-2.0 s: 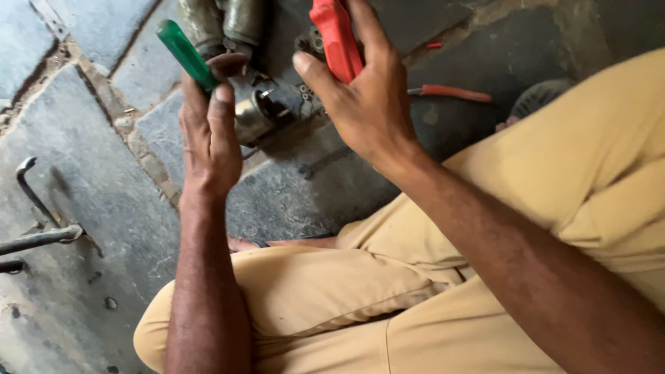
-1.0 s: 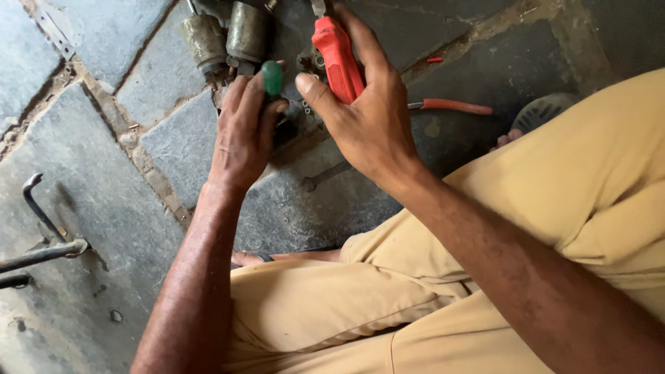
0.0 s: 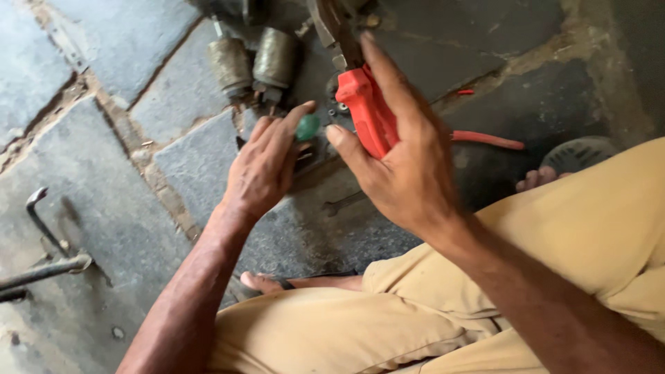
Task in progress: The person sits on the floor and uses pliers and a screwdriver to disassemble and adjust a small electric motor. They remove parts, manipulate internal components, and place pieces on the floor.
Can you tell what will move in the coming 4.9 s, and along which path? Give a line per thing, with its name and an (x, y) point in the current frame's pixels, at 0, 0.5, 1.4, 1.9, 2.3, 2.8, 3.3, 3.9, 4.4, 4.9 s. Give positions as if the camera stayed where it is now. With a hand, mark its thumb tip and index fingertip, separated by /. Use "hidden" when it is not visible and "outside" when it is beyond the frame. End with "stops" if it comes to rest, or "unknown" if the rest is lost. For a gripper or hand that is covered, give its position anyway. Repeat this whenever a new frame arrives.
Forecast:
green-handled screwdriver: (304, 130) (311, 135) (296, 131) (292, 129) (293, 133) (296, 132) (267, 115) (277, 115) (294, 133) (296, 135)
red-handled combination pliers: (356, 88) (352, 137) (352, 148) (373, 109) (351, 137) (590, 155) (364, 112) (349, 127) (328, 147) (334, 155)
left hand: (303, 145)/(307, 103) (303, 152)/(307, 115) (296, 150)/(291, 113) (296, 145)/(290, 108) (297, 147)/(289, 111) (301, 154)/(298, 120) (283, 133)/(274, 96) (284, 133)/(277, 96) (294, 145)/(286, 112) (291, 144)/(289, 106)
right hand: (337, 133)/(378, 45) (348, 170)/(352, 104) (356, 174)/(353, 98) (354, 148)/(395, 65) (342, 175)/(358, 98) (350, 150)/(372, 95) (354, 152)/(377, 67) (344, 162)/(357, 79) (338, 176)/(324, 109) (343, 181)/(323, 115)

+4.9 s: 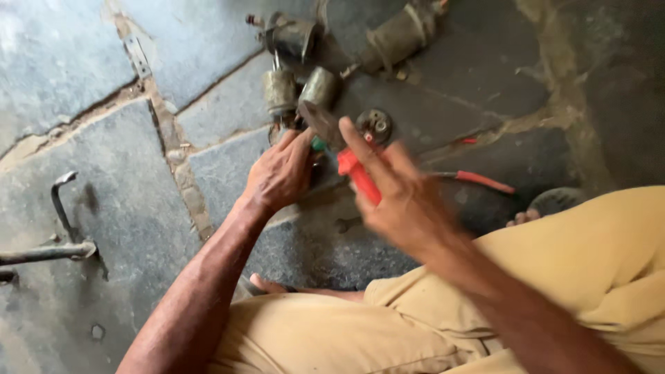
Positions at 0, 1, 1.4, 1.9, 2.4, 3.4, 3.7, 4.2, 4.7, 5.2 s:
green-handled screwdriver: (317, 145) (309, 143) (305, 137) (316, 150) (295, 133) (308, 145) (316, 151) (313, 152) (288, 136) (304, 151)
red-handled combination pliers: (353, 161) (389, 104) (383, 110) (404, 132) (379, 121) (383, 105) (342, 148) (345, 167) (370, 124) (359, 136)
left hand: (310, 153)/(315, 119) (306, 151)/(311, 119) (307, 153)/(310, 121) (312, 159)/(315, 129) (301, 150)/(297, 120) (310, 160)/(310, 126) (310, 163)/(315, 137) (307, 162)/(310, 135) (295, 151)/(293, 121) (302, 161)/(305, 135)
right hand: (358, 186)/(350, 124) (358, 142)/(404, 66) (354, 147)/(399, 71) (357, 169)/(365, 103) (361, 142)/(395, 73) (358, 142)/(399, 76) (341, 179)/(353, 113) (353, 195)/(347, 127) (361, 158)/(383, 83) (354, 169)/(373, 94)

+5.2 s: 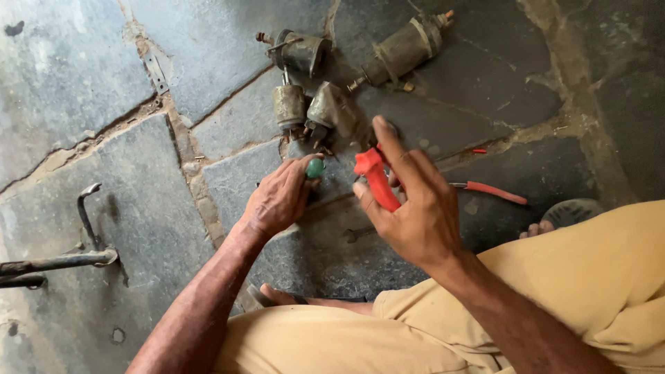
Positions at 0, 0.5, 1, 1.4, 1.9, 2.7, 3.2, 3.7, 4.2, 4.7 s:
green-handled screwdriver: (314, 169) (319, 163) (307, 163) (303, 161) (280, 149) (236, 127) (277, 139) (283, 265) (290, 277) (298, 195)
red-handled combination pliers: (370, 163) (552, 155) (389, 142) (395, 138) (344, 183) (353, 167) (375, 216) (323, 285) stops
metal solenoid body with pale open end: (312, 186) (310, 186) (309, 186) (309, 186) (305, 181) (283, 189) (290, 178) (336, 285) (321, 293) (322, 210)
left hand: (312, 180)/(315, 154) (313, 178)/(312, 156) (304, 173)/(305, 149) (304, 173)/(304, 159) (303, 175)/(305, 160) (264, 143)/(260, 133) (306, 184)/(277, 154) (350, 309)/(306, 252) (331, 320)/(293, 268) (326, 233)/(302, 197)
right hand: (364, 192)/(385, 123) (368, 197)/(381, 162) (366, 168)/(398, 104) (371, 170)/(403, 108) (355, 203)/(351, 143) (364, 195)/(363, 137) (375, 233)/(362, 171) (354, 276)/(367, 222) (335, 265)/(350, 225) (353, 229)/(364, 184)

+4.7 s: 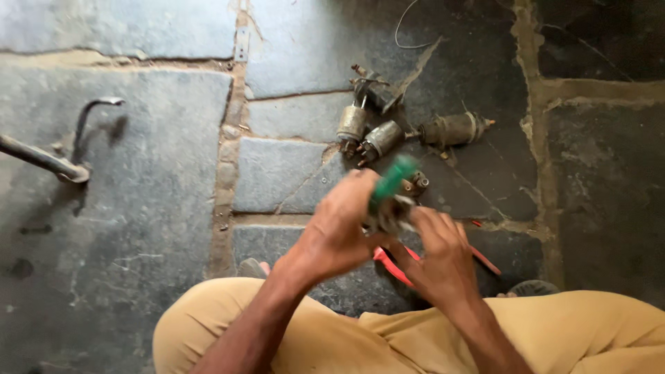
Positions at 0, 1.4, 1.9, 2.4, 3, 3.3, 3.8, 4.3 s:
green-handled screwdriver: (384, 190) (457, 209) (438, 195) (403, 211) (388, 223) (398, 215) (420, 206) (420, 214)
metal solenoid body with pale open end: (393, 212) (355, 184) (354, 185) (370, 207) stops
left hand: (391, 232)/(394, 192) (445, 228)/(438, 193) (362, 207)/(341, 169) (368, 235)/(360, 188) (368, 235)/(358, 190) (366, 234)/(357, 190) (320, 203)/(328, 170) (322, 195)/(333, 165)
right hand: (389, 244)/(414, 209) (477, 202)/(475, 200) (452, 212)/(464, 194) (412, 227)/(424, 210) (394, 241)/(398, 225) (407, 230)/(416, 213) (435, 219)/(446, 203) (437, 219)/(450, 202)

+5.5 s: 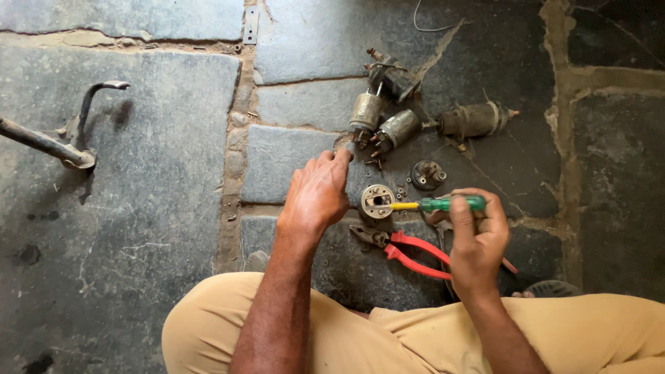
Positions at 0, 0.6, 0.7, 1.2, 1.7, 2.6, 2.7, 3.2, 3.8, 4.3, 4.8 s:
green-handled screwdriver: (428, 205) (430, 207) (439, 204) (442, 190) (450, 204) (432, 195) (415, 197) hidden hidden (425, 214) (425, 214)
red-handled combination pliers: (399, 247) (399, 247) (399, 247) (399, 247) (399, 247) (399, 247) (399, 247) (399, 247) (399, 247) (394, 233) (399, 239)
dark solenoid with flange and copper terminals: (393, 80) (393, 80) (393, 80) (393, 80) (393, 80) (360, 51) (321, 98) (309, 177) (353, 177) (307, 169) (310, 168)
left hand: (332, 185)/(342, 160) (331, 186)/(340, 158) (333, 183)/(339, 156) (349, 149)/(337, 120) (379, 99)/(372, 67) (385, 50)/(351, 9) (325, 54)/(314, 53) (268, 142)/(304, 144) (316, 142)/(339, 148) (265, 135)/(290, 142) (285, 128)/(289, 135)
right hand: (455, 200)/(458, 196) (465, 196)/(461, 197) (477, 195)/(465, 196) (481, 190)/(476, 186) (470, 184)/(464, 181) (435, 190)/(443, 174) (415, 203)/(424, 183) (410, 227)/(403, 199) (388, 202)/(398, 194) (404, 267)/(413, 224) (403, 262)/(401, 242)

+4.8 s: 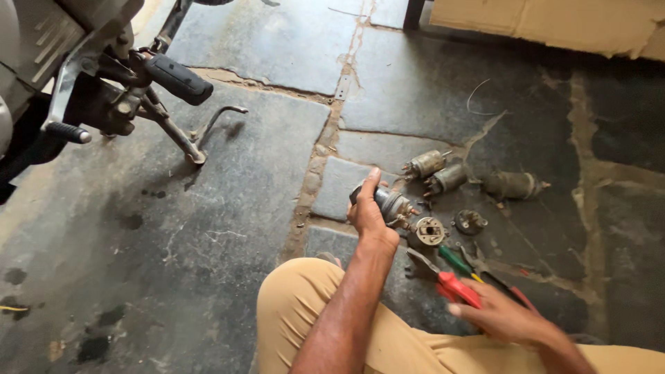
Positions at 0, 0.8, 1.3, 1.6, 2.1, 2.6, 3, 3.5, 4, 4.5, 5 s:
red-handled combination pliers: (449, 285) (461, 285) (456, 288) (448, 298) (448, 293) (452, 286) (452, 302) (448, 307) (448, 307) (443, 315) (430, 297)
dark solenoid with flange and copper terminals: (386, 205) (401, 203) (408, 204) (418, 210) (415, 210) (388, 205) (409, 210) (416, 212) (415, 213) (423, 217) (416, 215)
left hand: (373, 170)/(372, 178) (390, 172)/(399, 172) (401, 172)/(406, 167) (418, 179)/(419, 170) (417, 179)/(407, 174) (376, 171)/(380, 177) (394, 177)/(406, 174) (401, 180)/(419, 174) (402, 180)/(424, 173) (414, 185)/(433, 178) (422, 181)/(414, 184)
right hand: (450, 310)/(448, 294) (478, 291)/(460, 307) (475, 297)/(444, 296) (452, 310)/(422, 311) (436, 308)/(431, 297) (443, 298)/(426, 288) (461, 313)/(429, 313) (462, 318)/(418, 310) (457, 322)/(414, 310) (444, 326)/(421, 339) (420, 313)/(415, 310)

